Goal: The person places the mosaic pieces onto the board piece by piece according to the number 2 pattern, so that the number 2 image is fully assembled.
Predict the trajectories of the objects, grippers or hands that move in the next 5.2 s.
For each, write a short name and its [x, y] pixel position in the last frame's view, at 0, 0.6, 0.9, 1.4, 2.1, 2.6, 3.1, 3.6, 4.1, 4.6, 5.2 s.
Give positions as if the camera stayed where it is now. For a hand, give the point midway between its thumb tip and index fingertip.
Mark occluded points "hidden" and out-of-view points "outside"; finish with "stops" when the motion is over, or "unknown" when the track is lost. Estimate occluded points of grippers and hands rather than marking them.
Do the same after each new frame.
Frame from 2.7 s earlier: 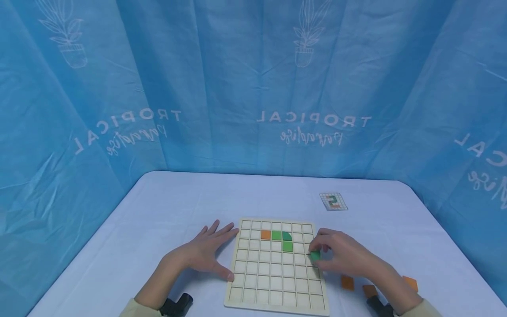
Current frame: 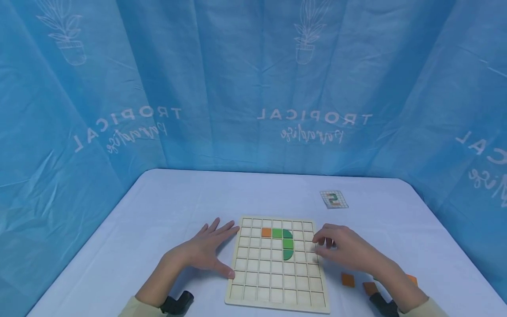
light green square tile: [346, 262] [346, 262] [346, 259] [346, 260] [330, 255] [312, 251] [296, 250] [282, 252] [277, 255] stops
right hand: [307, 246] [328, 252] [334, 258] [334, 261] [319, 254] [301, 250] [286, 250] [272, 252] [267, 255] [272, 253] [297, 252]

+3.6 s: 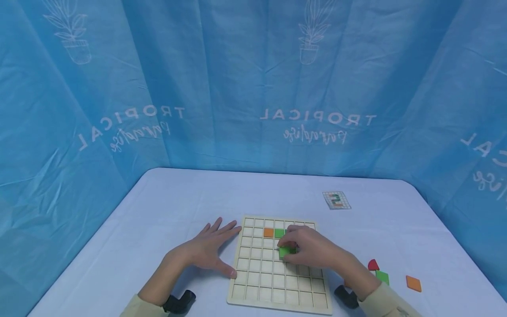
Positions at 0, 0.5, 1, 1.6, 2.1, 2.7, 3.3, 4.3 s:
right hand: [274, 252] [269, 255] [274, 253] [299, 253] [322, 252] [347, 260] [359, 265] [357, 266]

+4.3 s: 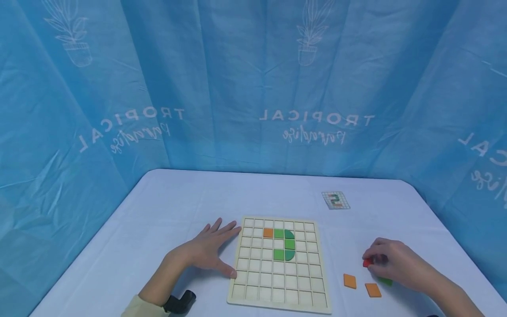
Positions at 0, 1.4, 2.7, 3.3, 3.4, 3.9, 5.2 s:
red quarter-circle tile: [368, 262] [327, 252] [288, 247] [273, 246] [270, 247] [266, 253] [268, 255]
right hand: [356, 265] [320, 252] [282, 248] [267, 246] [264, 248] [260, 253] [279, 249]

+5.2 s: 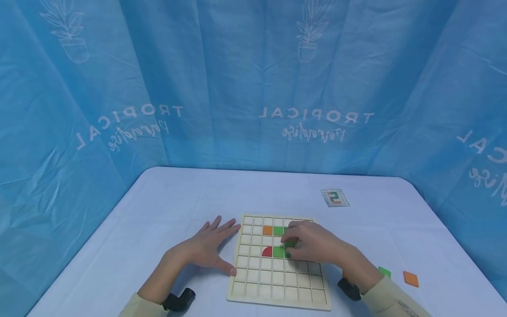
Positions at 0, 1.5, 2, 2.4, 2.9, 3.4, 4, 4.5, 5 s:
light green square tile: [385, 272] [385, 272] [385, 272] [385, 272] [385, 274] [385, 275] [370, 266] [353, 262] [337, 259]
right hand: [278, 247] [342, 258] [360, 262] [363, 270] [368, 274] [369, 275] [354, 268] [338, 263] [323, 259]

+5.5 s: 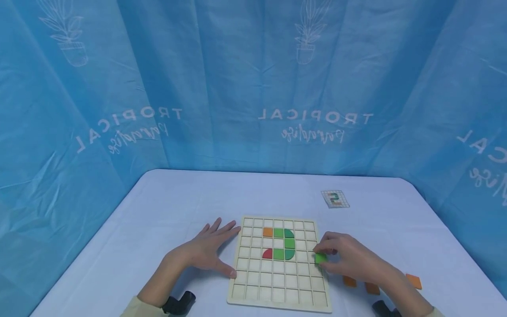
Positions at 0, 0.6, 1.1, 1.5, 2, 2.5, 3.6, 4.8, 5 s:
light green square tile: [321, 259] [305, 257] [291, 256] [280, 257] [270, 262] [268, 263] stops
right hand: [309, 258] [293, 257] [280, 257] [269, 259] [259, 264] [256, 267] [270, 259] [317, 258] [323, 261]

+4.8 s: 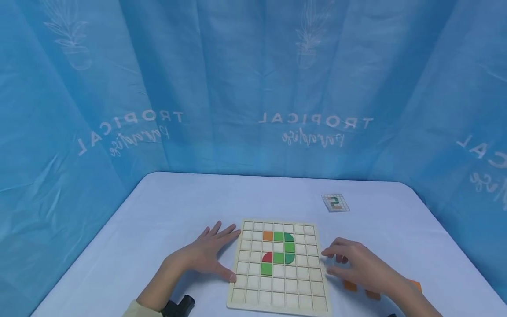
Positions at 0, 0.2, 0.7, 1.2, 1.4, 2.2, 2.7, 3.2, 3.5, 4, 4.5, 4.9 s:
orange square tile: [349, 285] [349, 285] [349, 285] [349, 282] [349, 283] [333, 275] [314, 275] [295, 276] [286, 277] [271, 280] [266, 281] [266, 282]
right hand: [317, 261] [324, 265] [339, 281] [340, 283] [340, 283] [324, 276] [305, 276] [286, 278] [277, 279] [264, 282] [259, 284] [263, 280]

